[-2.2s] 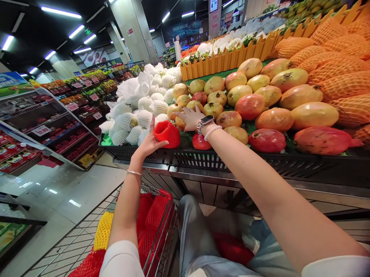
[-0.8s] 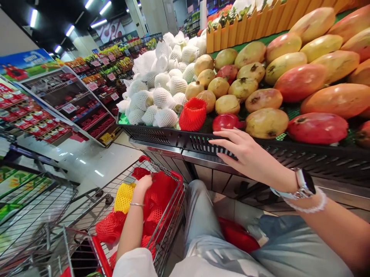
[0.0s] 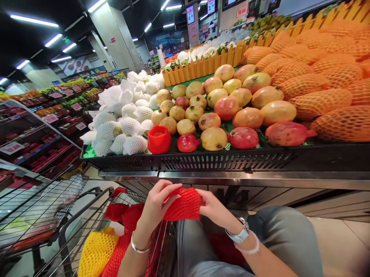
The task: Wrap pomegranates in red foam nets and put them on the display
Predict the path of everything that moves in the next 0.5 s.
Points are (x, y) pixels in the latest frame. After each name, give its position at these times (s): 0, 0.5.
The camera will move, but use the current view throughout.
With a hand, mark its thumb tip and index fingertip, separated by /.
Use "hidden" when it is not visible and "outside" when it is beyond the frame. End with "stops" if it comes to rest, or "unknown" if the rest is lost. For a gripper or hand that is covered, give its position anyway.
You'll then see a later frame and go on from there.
red foam net: (183, 205) (194, 189)
left hand: (175, 193)/(182, 186) (168, 189)/(174, 180)
right hand: (190, 208)/(191, 203) (209, 197)/(199, 193)

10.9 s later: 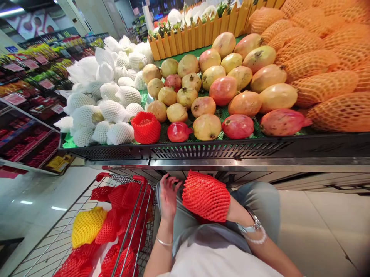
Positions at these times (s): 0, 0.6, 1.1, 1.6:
red foam net: hidden (200, 198) (192, 196) (195, 196)
left hand: (165, 190)/(169, 177) (173, 211)/(188, 185) (173, 190)/(180, 185) (175, 190)/(176, 182)

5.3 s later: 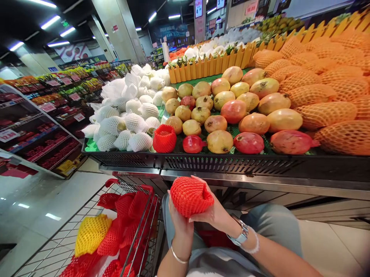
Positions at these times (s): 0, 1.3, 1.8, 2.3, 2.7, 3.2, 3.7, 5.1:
red foam net: (190, 196) hidden (163, 115) (163, 112) stops
yellow pomegranate: (189, 196) hidden (164, 115) (163, 112) stops
red foam net: hidden hidden hidden (137, 206) (149, 191) (190, 198) (204, 192) (212, 202)
left hand: (171, 191)/(176, 188) (136, 210)/(138, 207) (99, 208)/(101, 203) (134, 192)/(133, 198) (143, 182)/(144, 177) (171, 194)/(174, 186) (169, 188)/(169, 187) (206, 215)/(196, 186)

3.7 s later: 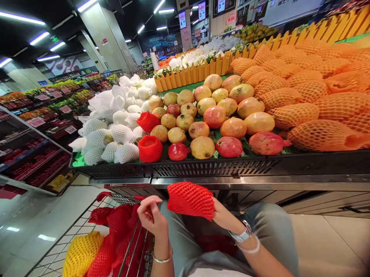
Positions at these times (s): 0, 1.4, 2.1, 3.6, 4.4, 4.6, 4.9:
red foam net: (191, 200) (200, 210) (198, 210) (208, 204) (210, 211) (212, 210) (212, 207)
left hand: (154, 200)/(154, 199) (194, 224)/(184, 194) (199, 225)/(190, 194) (199, 220)/(197, 219) (192, 204)/(197, 207) (197, 210)/(199, 214) (204, 227)/(199, 204)
right hand: (196, 208)/(189, 208) (198, 212)/(189, 206) (194, 216)/(192, 208) (213, 199)/(208, 181) (221, 217)/(194, 195) (224, 216)/(209, 192) (214, 210)/(199, 185)

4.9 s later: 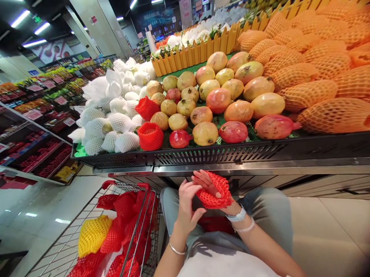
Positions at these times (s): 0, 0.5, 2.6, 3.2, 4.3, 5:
red foam net: (214, 192) (215, 189) (218, 186) hidden (216, 201) (212, 190)
yellow-orange pomegranate: (160, 122) (160, 122) (179, 179) hidden (199, 206) (199, 192)
left hand: (206, 209)/(202, 189) (203, 198)/(206, 197) (177, 194)/(169, 170) (169, 183)/(188, 178) (188, 180)/(190, 179) (194, 211)/(192, 206)
right hand: (217, 194)/(201, 171) (213, 179)/(205, 166) (205, 192)/(201, 166) unknown

